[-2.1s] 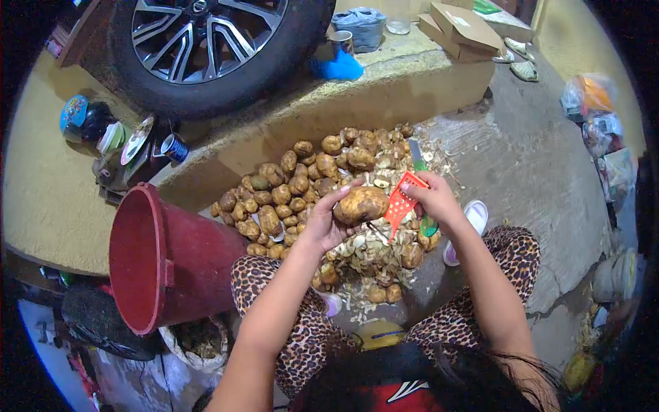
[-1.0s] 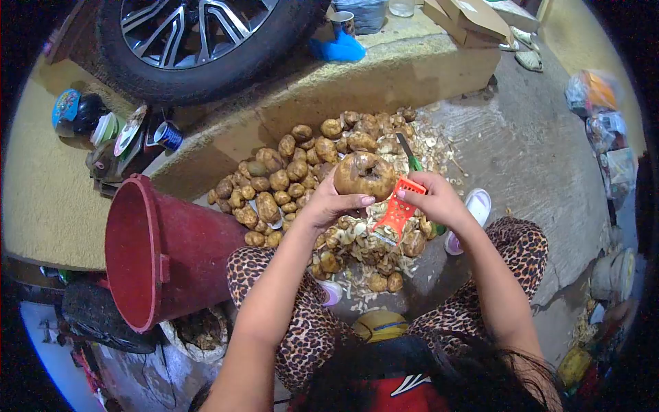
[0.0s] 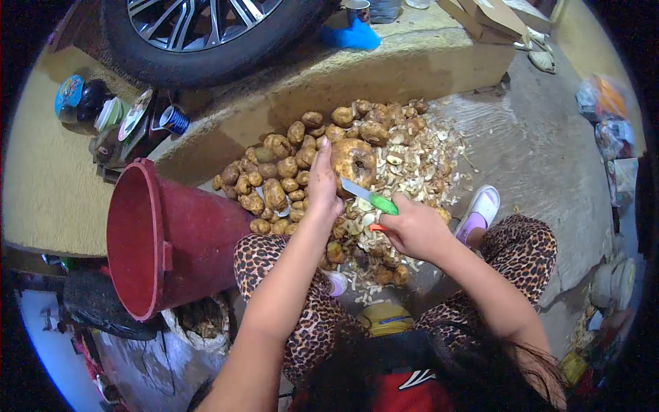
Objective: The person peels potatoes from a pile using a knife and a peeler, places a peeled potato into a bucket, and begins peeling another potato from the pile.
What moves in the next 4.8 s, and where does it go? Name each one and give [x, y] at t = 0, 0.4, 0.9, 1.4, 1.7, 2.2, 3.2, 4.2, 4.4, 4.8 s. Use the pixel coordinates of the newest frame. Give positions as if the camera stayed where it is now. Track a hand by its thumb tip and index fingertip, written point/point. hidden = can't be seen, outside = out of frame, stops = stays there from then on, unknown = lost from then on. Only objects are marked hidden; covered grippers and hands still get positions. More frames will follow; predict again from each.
large brown potato with a dark spot: [352, 165] [351, 165] [347, 162] [350, 157] [349, 163] [352, 162] [359, 163] [362, 169] [365, 171] [367, 176]
orange plastic peeler: [378, 228] [373, 222] [367, 215] [369, 212] [371, 203] [374, 197] [380, 202] [385, 200] [384, 205] [384, 210]
green-handled knife: [373, 199] [373, 196] [369, 187] [375, 183] [374, 180] [379, 175] [385, 181] [387, 179] [388, 184] [389, 187]
left hand: [325, 141]/[344, 141] [322, 142]/[339, 140] [318, 141]/[326, 150] [321, 136]/[328, 146] [327, 138]/[346, 139] [333, 138]/[350, 141] [374, 191]/[349, 147] [369, 190]/[359, 161] [374, 192]/[360, 159] [373, 198]/[366, 165]
right hand: [389, 231]/[389, 226] [388, 227]/[386, 221] [382, 220]/[379, 215] [380, 216]/[375, 207] [385, 207]/[385, 203] [389, 203]/[388, 199] [398, 206]/[394, 203] [399, 203]/[395, 200] [396, 208]/[394, 206] [397, 212]/[395, 210]

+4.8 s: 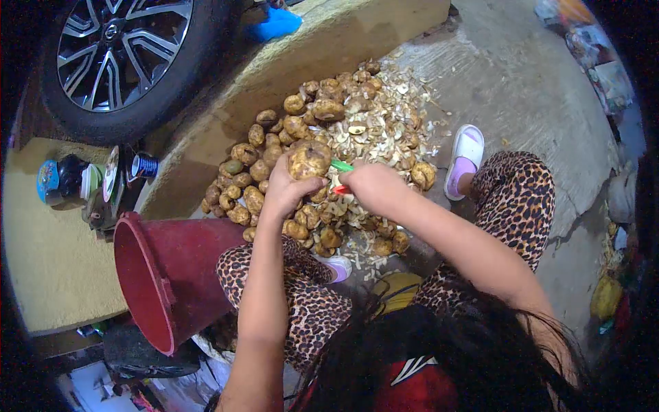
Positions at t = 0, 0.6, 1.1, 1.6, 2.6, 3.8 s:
large brown potato with a dark spot: [309, 162] [306, 170] [311, 169] [318, 168] [322, 172] [322, 166]
orange plastic peeler: [341, 190] [348, 183] [346, 183] [348, 184] [354, 193] [350, 186]
left hand: [320, 183]/[307, 151] [307, 185]/[307, 159] [296, 197]/[308, 160] [310, 192]/[308, 158] [312, 171]/[316, 157] [321, 163]/[322, 158]

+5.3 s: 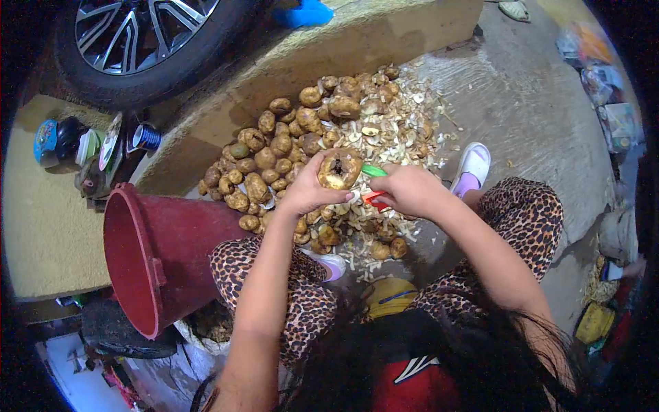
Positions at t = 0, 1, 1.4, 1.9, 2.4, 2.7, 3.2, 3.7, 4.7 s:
large brown potato with a dark spot: [339, 169] [311, 153] [327, 220] [337, 188] [324, 198] stops
orange plastic peeler: [375, 200] [399, 188] [423, 150] [415, 161] [426, 167] [416, 165] [423, 167] [433, 159] [418, 160]
green-handled knife: [369, 170] [398, 147] [431, 105] [420, 119] [429, 130] [422, 130] [428, 130] [449, 127] [429, 123]
medium oval potato: hidden hidden hidden hidden hidden hidden [415, 260] [410, 249] [396, 220]
left hand: [349, 198]/[336, 151] [293, 146]/[315, 143] [337, 212]/[338, 214] [346, 203]/[324, 181] [399, 240]/[406, 228] [399, 263]/[404, 256] [393, 254]/[394, 248] [427, 278]/[437, 272] [391, 216]/[391, 204]
right hand: [382, 199]/[385, 192] [400, 182]/[407, 173] [423, 140]/[429, 133] [415, 152]/[422, 145] [429, 161]/[434, 157] [423, 161]/[427, 158] [428, 160]/[433, 154] [442, 156]/[447, 152] [422, 154]/[426, 144]

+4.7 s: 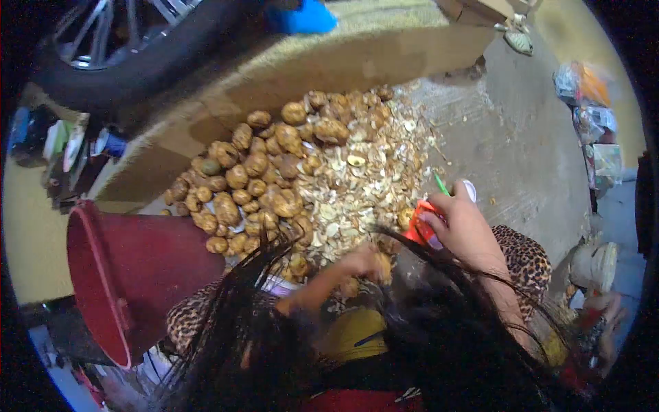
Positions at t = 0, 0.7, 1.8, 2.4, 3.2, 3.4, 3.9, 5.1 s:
orange plastic peeler: [422, 224] [391, 293] [336, 223] [403, 141] [312, 275] [308, 280] [300, 268] [310, 301]
green-handled knife: [440, 183] [412, 231] [371, 158] [465, 106] [302, 241] [300, 244] [292, 242] [293, 252]
medium oval potato: [381, 267] [295, 293] [290, 235] [278, 241] [265, 219] [265, 224] [259, 217] [261, 211]
left hand: [377, 263]/[376, 249] [232, 259]/[323, 242] [263, 205]/[294, 198] [255, 213]/[270, 203] [229, 199]/[257, 190] [231, 202]/[256, 193] [227, 205]/[249, 193] [231, 193]/[244, 184]
right hand: [428, 218]/[432, 206] [403, 285]/[412, 266] [342, 209]/[349, 192] [413, 132]/[421, 130] [328, 275]/[323, 267] [324, 278]/[321, 272] [322, 271]/[313, 265] [311, 302]/[318, 290]

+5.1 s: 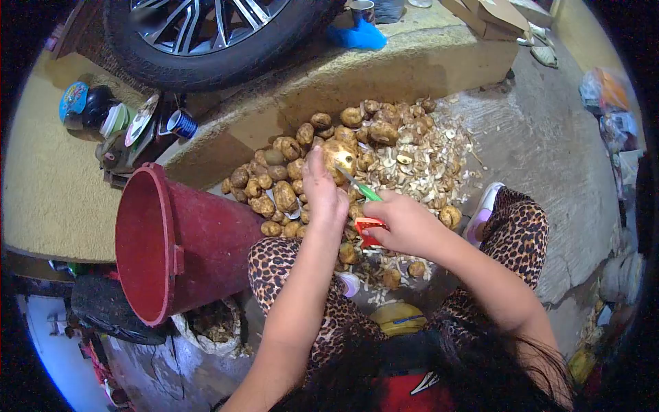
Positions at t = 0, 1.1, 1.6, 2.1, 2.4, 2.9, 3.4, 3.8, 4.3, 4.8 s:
orange plastic peeler: [370, 231] [364, 215] [364, 206] [367, 195] [369, 200] [369, 214] [384, 199] [367, 210] [366, 202] [366, 210]
green-handled knife: [361, 187] [361, 184] [362, 176] [361, 170] [366, 166] [369, 164] [385, 166] [362, 182] [362, 171] [366, 164]
right hand: [371, 231]/[377, 222] [380, 216]/[374, 212] [377, 208]/[372, 203] [381, 197]/[373, 192] [374, 203]/[371, 197] [368, 210]/[372, 201] [387, 201]/[387, 193] [380, 208]/[371, 204] [376, 204]/[372, 198] [365, 205]/[365, 202]

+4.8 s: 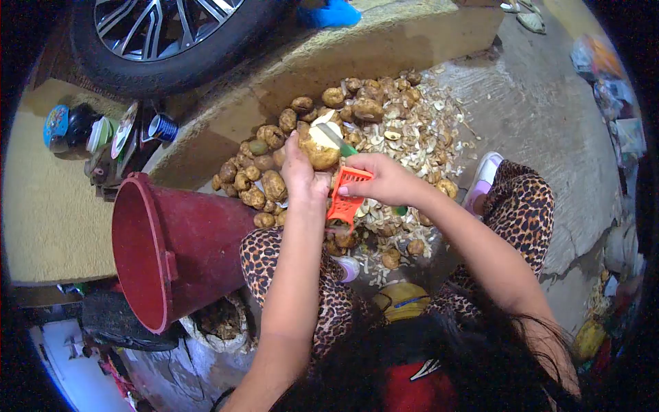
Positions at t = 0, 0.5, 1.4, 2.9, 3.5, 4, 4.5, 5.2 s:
orange plastic peeler: [348, 196] [361, 174] [402, 148] [371, 123] [393, 95] [405, 92] [371, 115] [381, 94]
green-handled knife: [343, 146] [361, 145] [411, 100] [390, 73] [421, 55] [430, 61] [404, 63] [415, 56]
medium oval potato: [320, 146] [321, 146] [318, 152] [348, 164] [351, 163] [345, 151] stops
left hand: [295, 129]/[310, 125] [294, 127]/[307, 124] [295, 130]/[316, 131] [324, 132]/[340, 134] [329, 134]/[345, 141] [324, 129]/[349, 130] [325, 126]/[351, 127] [322, 130]/[346, 132]
right hand: [346, 191]/[345, 187] [369, 179]/[368, 175] [401, 141]/[409, 138] [373, 98]/[374, 100] [399, 72]/[400, 75] [410, 73]/[408, 78] [375, 95]/[380, 95] [389, 71]/[391, 79]

